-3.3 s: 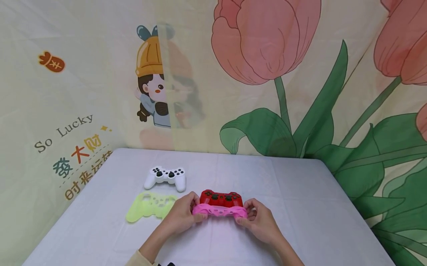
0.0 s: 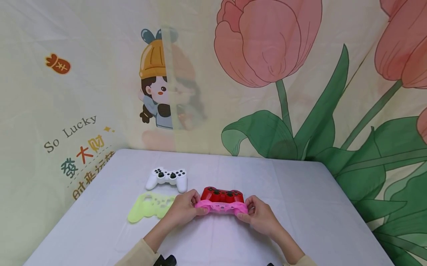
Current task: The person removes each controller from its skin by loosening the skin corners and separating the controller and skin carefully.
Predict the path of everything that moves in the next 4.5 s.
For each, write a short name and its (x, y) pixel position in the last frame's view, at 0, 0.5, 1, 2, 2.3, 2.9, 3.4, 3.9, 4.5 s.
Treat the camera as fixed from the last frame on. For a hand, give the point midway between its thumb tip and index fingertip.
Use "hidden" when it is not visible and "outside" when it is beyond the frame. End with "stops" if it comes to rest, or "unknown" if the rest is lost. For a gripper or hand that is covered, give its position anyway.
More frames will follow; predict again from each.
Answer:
red game controller: (222, 195) (223, 194) (223, 194) (224, 190) (224, 186) stops
left hand: (203, 209) (204, 209) (203, 209) (207, 209) (206, 203) (210, 212) (211, 216) (210, 211) (206, 198)
right hand: (239, 212) (240, 211) (239, 211) (240, 208) (236, 204) (233, 212) stops

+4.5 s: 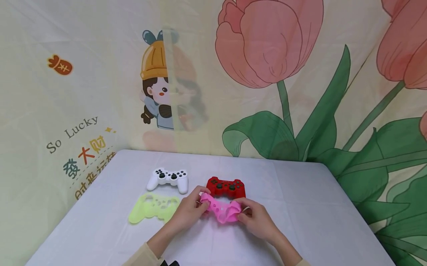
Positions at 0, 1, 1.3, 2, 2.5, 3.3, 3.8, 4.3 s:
pink silicone controller skin: (222, 210) (222, 206) (223, 205) (223, 211) (221, 219) (221, 209) (221, 207) (221, 214)
left hand: (207, 199) (200, 199) (201, 199) (202, 205) (204, 211) (201, 201) (201, 200) (205, 208)
right hand: (232, 211) (240, 211) (240, 206) (240, 209) (237, 217) (239, 206) (239, 207) (235, 209)

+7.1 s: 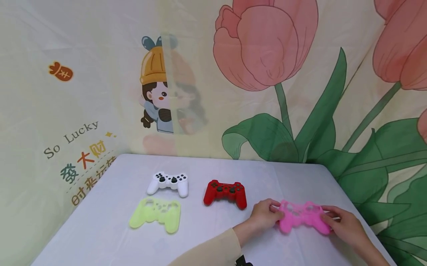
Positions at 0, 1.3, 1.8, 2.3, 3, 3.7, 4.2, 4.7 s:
red game controller: (225, 190) (225, 190) (225, 190) (225, 190) (225, 190) (225, 190) (233, 188) (257, 183)
left hand: (283, 211) (263, 201) (221, 180) (209, 179) (212, 187) (213, 190) (220, 189) (243, 184)
right hand: (321, 211) (310, 202) (282, 192) (259, 186) (238, 191) (235, 194) (243, 192) (266, 186)

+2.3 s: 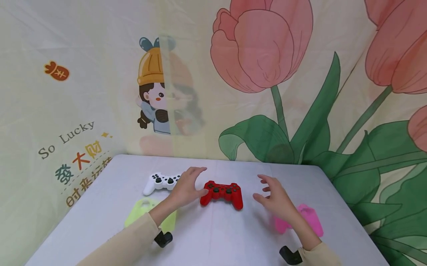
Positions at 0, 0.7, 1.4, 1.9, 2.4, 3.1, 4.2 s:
red game controller: (222, 191) (221, 191) (221, 191) (230, 189) (253, 184) (278, 182) (288, 187)
left hand: (205, 180) (208, 188) (209, 191) (217, 190) (240, 184) (264, 183) (274, 187)
right hand: (255, 186) (234, 192) (232, 194) (239, 192) (262, 186) (289, 185) (299, 190)

